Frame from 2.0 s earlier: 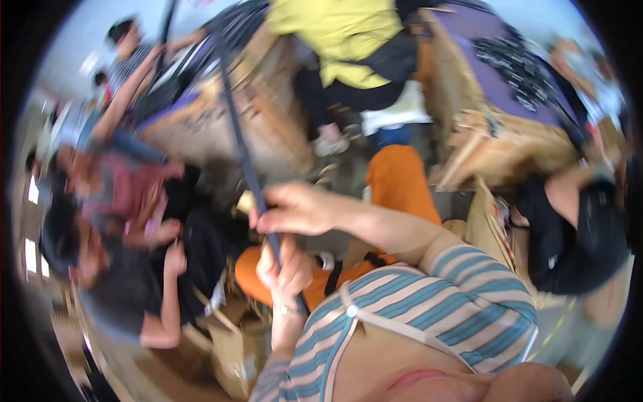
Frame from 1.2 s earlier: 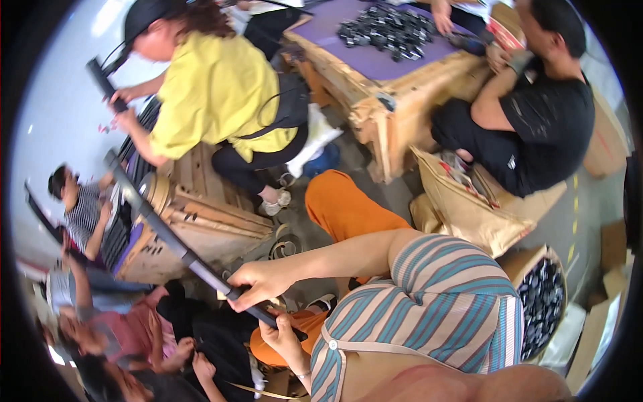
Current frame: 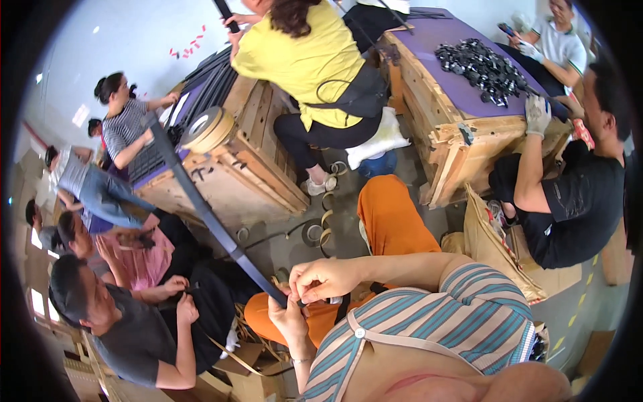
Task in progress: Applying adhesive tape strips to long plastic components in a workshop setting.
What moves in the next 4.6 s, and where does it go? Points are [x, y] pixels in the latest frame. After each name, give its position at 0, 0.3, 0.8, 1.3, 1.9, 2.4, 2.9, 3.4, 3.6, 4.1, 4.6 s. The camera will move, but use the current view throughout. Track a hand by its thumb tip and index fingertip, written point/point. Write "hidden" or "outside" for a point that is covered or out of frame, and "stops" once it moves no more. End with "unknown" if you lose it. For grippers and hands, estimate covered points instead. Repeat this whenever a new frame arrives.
long black plastic bar: [213, 223] [254, 214] [258, 229] [255, 227] [255, 225] [255, 211] [240, 210] [232, 221] [226, 226] [238, 220] [254, 217]
black foam tape strip with tan backing: [299, 299] [294, 258] [281, 253] [275, 248] [276, 249] [283, 247] [272, 250] [274, 255] [274, 257] [279, 266] [260, 269]
left hand: [292, 288]/[289, 290] [284, 266]/[292, 261] [252, 275]/[277, 254] [249, 273]/[275, 250] [255, 273]/[279, 252] [270, 271]/[289, 263] [268, 266]/[283, 269] [267, 285]/[273, 286] [258, 293]/[268, 296] [259, 300]/[273, 309] [271, 287]/[288, 290]
right hand: [306, 300]/[308, 300] [292, 249]/[290, 260] [281, 247]/[285, 250] [273, 242]/[278, 245] [271, 245]/[277, 247] [276, 250]/[280, 250] [275, 247]/[282, 244] [283, 251]/[293, 250] [281, 252]/[293, 250] [268, 262]/[276, 264] [262, 253]/[258, 255]

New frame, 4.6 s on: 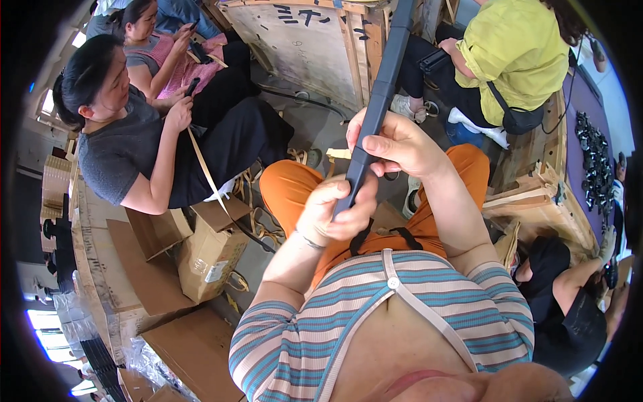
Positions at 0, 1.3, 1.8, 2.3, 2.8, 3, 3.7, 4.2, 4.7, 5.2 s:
long black plastic bar: [382, 95] [331, 99] [338, 100] [348, 96] [365, 89] [357, 92] [330, 23] outside outside outside
black foam tape strip with tan backing: [347, 154] [343, 148] [351, 146] [356, 155] [338, 161] [335, 157] [364, 147] [371, 142] [369, 142] [364, 137]
left hand: [342, 181]/[357, 196] [310, 159]/[339, 181] [318, 162]/[347, 182] [320, 167]/[347, 200] [336, 163]/[341, 199] [332, 164]/[335, 197] [323, 85]/[339, 101] outside/[301, 11] outside outside
right hand: [367, 140]/[351, 137] [350, 145]/[362, 153] [346, 153]/[342, 145] [353, 155]/[348, 156] [353, 144]/[335, 136] [354, 145]/[330, 138] [376, 143]/[363, 138] [380, 135]/[373, 135] [372, 134]/[369, 136] [371, 134]/[367, 137]

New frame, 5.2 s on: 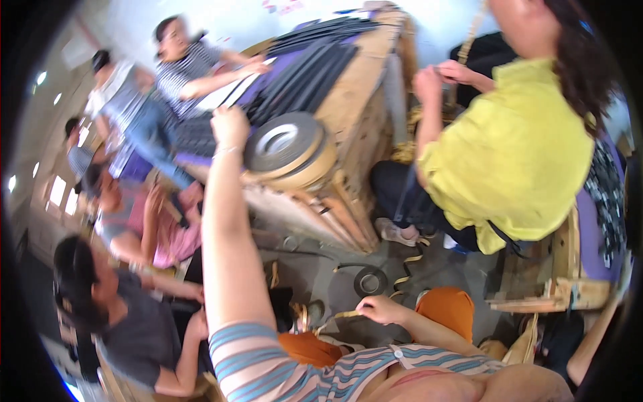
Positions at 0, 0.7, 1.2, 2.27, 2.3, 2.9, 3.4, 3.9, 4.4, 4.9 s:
long black plastic bar: hidden hidden [252, 98] [215, 136] [198, 144] [191, 325] [266, 368] [258, 346] [239, 342] [252, 348]
black foam tape strip with tan backing: [354, 314] [343, 317] [347, 313] [354, 312] [351, 315] [368, 362] [319, 398] [322, 390] [312, 374] [316, 380]
large roll of foam tape: [283, 144] [231, 147] [260, 145] [278, 150] stops
left hand: [236, 114]/[233, 115] [272, 95]/[273, 99] [244, 120]/[245, 117] [219, 214]/[225, 192] [222, 258]/[223, 229] [231, 336]/[231, 334] [303, 394]/[296, 391] [311, 395]/[299, 384] [295, 374]/[282, 373] [295, 391]/[293, 375]
right hand: [359, 310]/[357, 310] [346, 313]/[344, 313] [353, 314]/[352, 313] [351, 300]/[353, 300] [351, 301]/[353, 302] [362, 357]/[344, 330] [317, 385]/[277, 367] [303, 378]/[286, 374] [323, 384]/[324, 382] [337, 383]/[335, 384]

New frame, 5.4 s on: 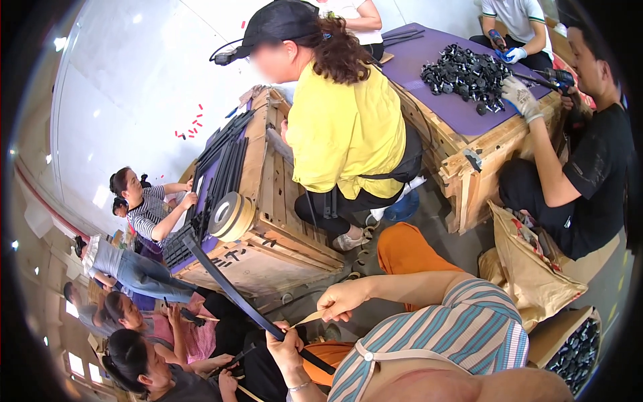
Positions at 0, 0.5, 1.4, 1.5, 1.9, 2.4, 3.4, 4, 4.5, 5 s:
long black plastic bar: [244, 305] [246, 310] [235, 316] [236, 318] [233, 340] [234, 354] [279, 312] [292, 325] [296, 329] [297, 328]
black foam tape strip with tan backing: [309, 318] [296, 317] [300, 330] [301, 332] [276, 331] [265, 297] [307, 325] [294, 303] [282, 305] [284, 310]
left hand: [293, 328]/[285, 325] [289, 326]/[283, 325] [293, 329]/[284, 330] [293, 333]/[283, 334] [266, 336]/[260, 341] [255, 348]/[248, 342] [307, 321]/[309, 320] [296, 342]/[317, 336] [302, 349]/[321, 346] unknown
right hand: [323, 319]/[329, 322] [321, 312]/[314, 313] [310, 332]/[318, 336] [309, 333]/[318, 333] [298, 322]/[302, 325] [276, 302]/[280, 306] [311, 326]/[313, 329] [297, 300]/[303, 302] [284, 304]/[293, 302] [284, 312]/[291, 307]

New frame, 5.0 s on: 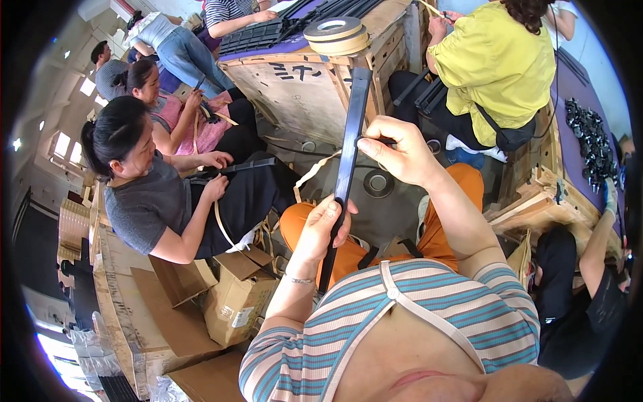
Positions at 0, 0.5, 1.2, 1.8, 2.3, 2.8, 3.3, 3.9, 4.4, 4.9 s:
long black plastic bar: [345, 174] [344, 174] [340, 180] [331, 184] [333, 190] [330, 192] [313, 190] [328, 194] [327, 192] [330, 188]
black foam tape strip with tan backing: [360, 144] [369, 140] [352, 155] [348, 162] [346, 163] [350, 171] [348, 170] [355, 168] [343, 174] [320, 159]
right hand: [361, 145]/[369, 146] [355, 144]/[356, 144] [353, 153]/[358, 156] [359, 161]/[371, 169] [352, 162]/[361, 166] [358, 174]/[370, 174] [370, 170]/[390, 175] [356, 170]/[362, 165] [344, 179]/[341, 180] [339, 162]/[319, 162]

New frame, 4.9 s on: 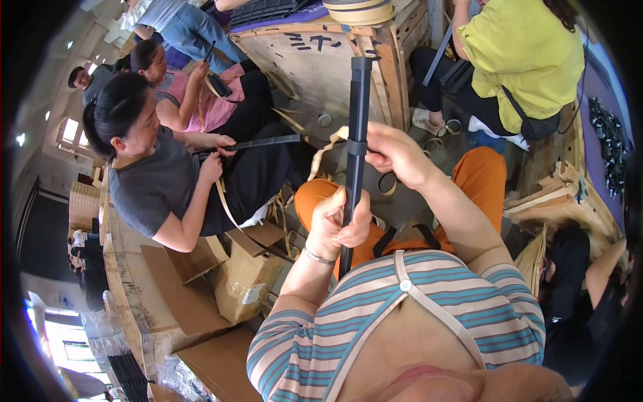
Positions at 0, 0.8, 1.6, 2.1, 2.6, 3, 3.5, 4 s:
long black plastic bar: [355, 166] [360, 155] [345, 149] [353, 133] [349, 135] [351, 137] [360, 134] [344, 135]
black foam tape strip with tan backing: [344, 134] [391, 122] [373, 174] [371, 143] [365, 146] [368, 143] [380, 154] [366, 154]
left hand: [334, 186]/[352, 221] [362, 191]/[363, 198] [362, 158]/[357, 162] [349, 158]/[366, 169] [346, 161]/[363, 172] [349, 163]/[364, 177] [367, 182]/[361, 179] [345, 186]/[357, 190]
right hand: [364, 137]/[341, 136] [397, 134]/[379, 137] [383, 172]/[384, 179] [369, 139]/[375, 142] [362, 146]/[370, 147] [358, 146]/[360, 149] [364, 148]/[372, 147] [379, 154]/[385, 156]

